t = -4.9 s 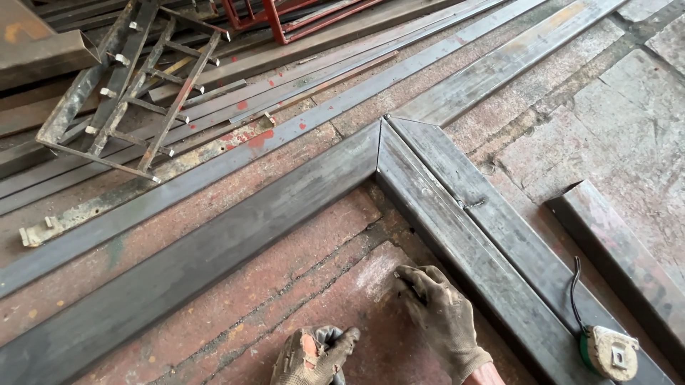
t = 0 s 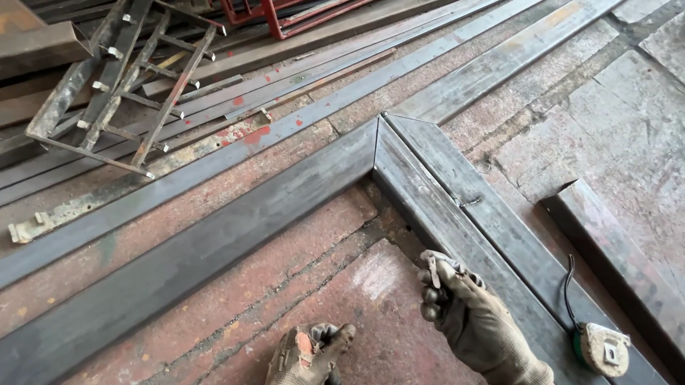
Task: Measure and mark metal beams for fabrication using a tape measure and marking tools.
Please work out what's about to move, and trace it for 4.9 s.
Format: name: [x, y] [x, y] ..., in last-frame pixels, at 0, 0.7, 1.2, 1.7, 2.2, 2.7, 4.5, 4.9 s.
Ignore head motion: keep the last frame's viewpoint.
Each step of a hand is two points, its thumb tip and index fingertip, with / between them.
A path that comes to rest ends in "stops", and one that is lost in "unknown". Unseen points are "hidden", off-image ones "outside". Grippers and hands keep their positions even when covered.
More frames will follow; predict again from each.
small white chalk piece: [433, 272] [389, 240] [386, 238] [386, 233] [381, 235] stops
right hand: [452, 268]/[430, 257] [392, 251]/[392, 240] [391, 243]/[389, 232] [387, 243]/[387, 228] [386, 241]/[386, 231] [385, 240]/[384, 230] [383, 249]/[386, 235] [384, 247]/[385, 233]

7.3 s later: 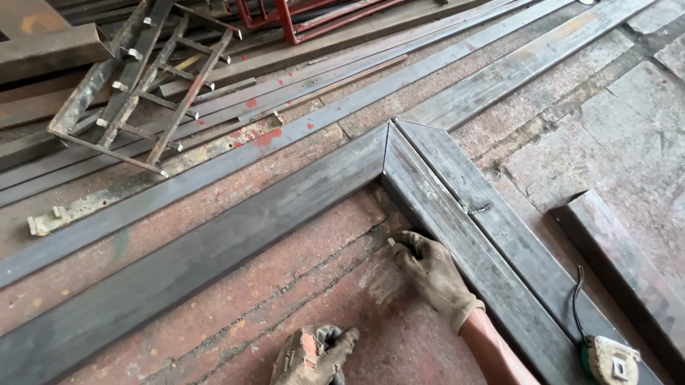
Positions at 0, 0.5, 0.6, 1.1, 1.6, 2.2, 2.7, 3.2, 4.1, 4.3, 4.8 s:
small white chalk piece: [392, 243] [412, 260] [411, 267] [401, 282] [401, 282] [435, 275] [408, 260] [384, 238] [383, 242] [393, 250] [436, 267]
right hand: [398, 251]/[390, 245] [435, 268]/[415, 254] [430, 271]/[416, 268] [447, 293]/[438, 285] [404, 292]/[411, 266] [454, 283]/[430, 280] [412, 275]/[410, 265] [390, 249]/[396, 241] [384, 251]/[396, 252] [403, 260]/[404, 254] [461, 275]/[435, 269]

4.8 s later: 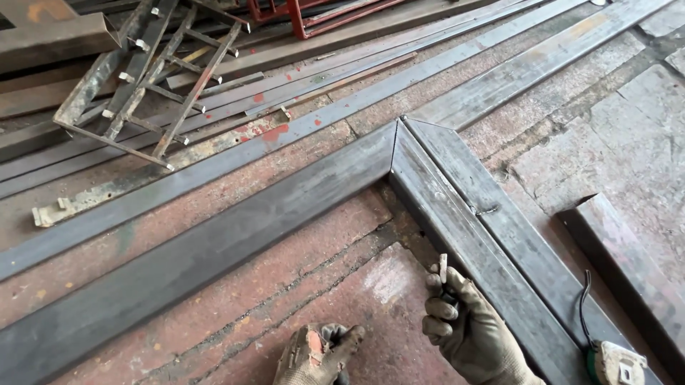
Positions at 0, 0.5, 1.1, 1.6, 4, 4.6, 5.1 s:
small white chalk piece: [443, 267] [396, 246] [394, 243] [397, 240] [386, 248] [393, 238] [454, 278]
right hand: [468, 277]/[442, 270] [404, 259]/[405, 239] [393, 259]/[401, 237] [399, 249]/[402, 228] [396, 259]/[393, 234] [398, 252]/[400, 233] [475, 289]/[451, 282]

